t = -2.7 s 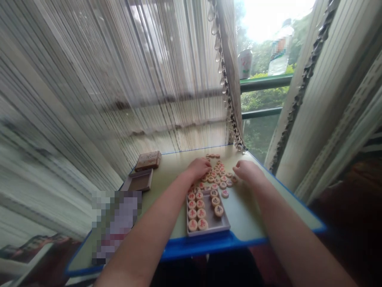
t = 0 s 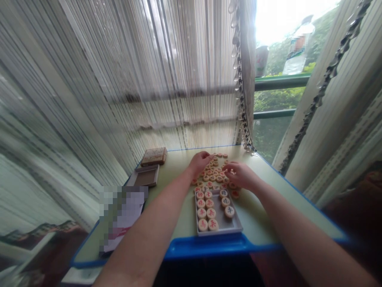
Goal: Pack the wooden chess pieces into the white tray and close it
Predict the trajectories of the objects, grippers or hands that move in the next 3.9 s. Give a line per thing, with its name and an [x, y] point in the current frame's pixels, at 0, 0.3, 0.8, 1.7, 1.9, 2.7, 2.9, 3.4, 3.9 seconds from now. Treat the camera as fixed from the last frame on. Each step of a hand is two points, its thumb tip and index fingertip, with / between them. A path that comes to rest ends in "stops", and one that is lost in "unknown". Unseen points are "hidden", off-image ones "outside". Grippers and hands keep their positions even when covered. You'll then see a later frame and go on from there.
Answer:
left hand: [213, 153]/[209, 159] [197, 151]/[196, 157] [181, 179]/[190, 171] [195, 182]/[201, 184] [199, 182]/[203, 180] [203, 184]/[202, 178] [206, 179]/[201, 172] [201, 172]/[201, 168] [199, 171]/[203, 170]
right hand: [226, 172]/[222, 171] [224, 169]/[220, 168] [218, 176]/[214, 175] [207, 188]/[204, 192] [207, 185]/[204, 189] [218, 172]/[216, 174] [227, 168]/[229, 165] [228, 168]/[227, 170] [225, 163]/[222, 163]

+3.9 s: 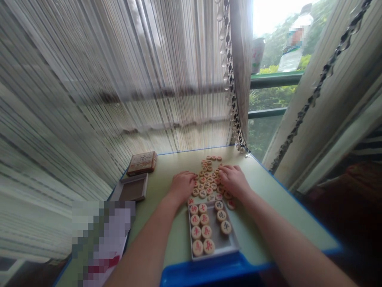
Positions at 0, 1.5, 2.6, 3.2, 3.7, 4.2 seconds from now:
round wooden chess piece with black character: hidden hidden [199, 170] [207, 188] [211, 191] [222, 198]
left hand: [193, 180]/[197, 178] [198, 177]/[201, 175] [204, 174]/[203, 170] [208, 195]/[207, 186] [199, 181]/[203, 182] [203, 183]/[203, 184]
right hand: [221, 171]/[218, 170] [232, 168]/[226, 165] [222, 172]/[220, 162] [209, 200]/[207, 190] [210, 199]/[211, 191] [223, 204]/[224, 199]

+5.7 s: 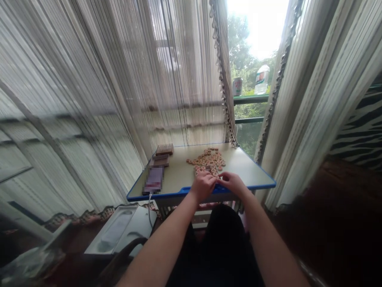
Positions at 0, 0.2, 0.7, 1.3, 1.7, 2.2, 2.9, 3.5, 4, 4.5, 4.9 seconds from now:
left hand: [216, 182]/[218, 181] [217, 182]/[218, 182] [215, 183]/[218, 181] [216, 183]/[218, 181] [217, 182]/[216, 177] [202, 168]/[194, 166] [196, 151]/[196, 152] [204, 147]/[203, 148] [205, 153]/[205, 152] stops
right hand: [217, 180]/[218, 179] [217, 180]/[218, 179] [220, 180]/[217, 179] [220, 181]/[217, 180] [220, 181]/[217, 178] [219, 182]/[217, 174] [212, 158]/[211, 152] [210, 153]/[208, 150] [211, 153]/[211, 154] [211, 152]/[211, 152] [216, 150]/[216, 150]

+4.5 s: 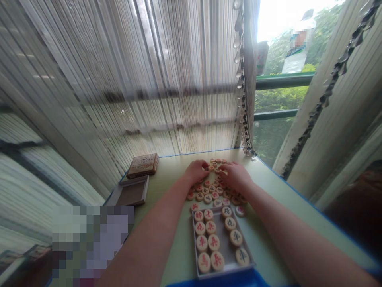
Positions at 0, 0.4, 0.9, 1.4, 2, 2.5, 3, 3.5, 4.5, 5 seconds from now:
left hand: [208, 173]/[208, 168] [211, 173]/[208, 171] [211, 172]/[207, 166] [212, 170]/[207, 167] [211, 168]/[210, 166] [206, 164]/[206, 165] [219, 167]/[218, 165] [207, 159]/[199, 152] [190, 188]/[188, 178] [206, 195]/[206, 187]
right hand: [221, 172]/[218, 170] [227, 167]/[226, 165] [232, 169]/[230, 166] [236, 168]/[232, 165] [225, 167]/[223, 164] [233, 167]/[230, 163] [237, 174]/[236, 174] [221, 170]/[229, 155] [219, 177]/[217, 175] [230, 185]/[226, 184]

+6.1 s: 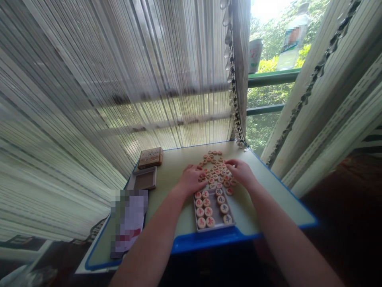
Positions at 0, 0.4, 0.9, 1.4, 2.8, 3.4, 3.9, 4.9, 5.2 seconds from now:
round wooden chess piece with black horse character: hidden hidden [203, 179] [212, 173] [235, 223] [233, 220] [232, 222] [230, 218] [229, 218]
left hand: [207, 182]/[207, 178] [208, 183]/[207, 178] [207, 183]/[207, 179] [212, 176]/[210, 170] [236, 233]/[234, 219] [237, 235]/[236, 227] [231, 233]/[233, 225] [195, 213]/[197, 207] [196, 213]/[198, 207]
right hand: [228, 165]/[225, 165] [227, 165]/[224, 166] [226, 166]/[223, 167] [216, 176]/[214, 171] [239, 232]/[231, 215] [235, 223]/[230, 213] [236, 224]/[232, 215] [235, 224]/[231, 214] [233, 221]/[229, 216]

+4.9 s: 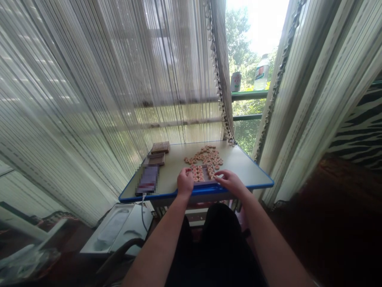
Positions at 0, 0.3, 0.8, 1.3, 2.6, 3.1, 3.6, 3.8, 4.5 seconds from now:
round wooden chess piece: hidden hidden hidden hidden [220, 160] [220, 160] [212, 156] [206, 159] [203, 160]
left hand: [190, 173]/[192, 171] [191, 173]/[192, 171] [191, 167]/[192, 163] [203, 146]/[205, 145] [216, 159]/[219, 161] [217, 155]/[219, 157] [208, 153]/[210, 153] [204, 160]/[205, 160] [203, 162]/[203, 161]
right hand: [216, 178]/[214, 176] [214, 177]/[213, 177] [215, 174]/[214, 173] [212, 146]/[211, 145] [222, 163]/[223, 163] [221, 163]/[223, 162] [213, 160]/[214, 160] [207, 163]/[208, 163] [206, 163]/[205, 162]

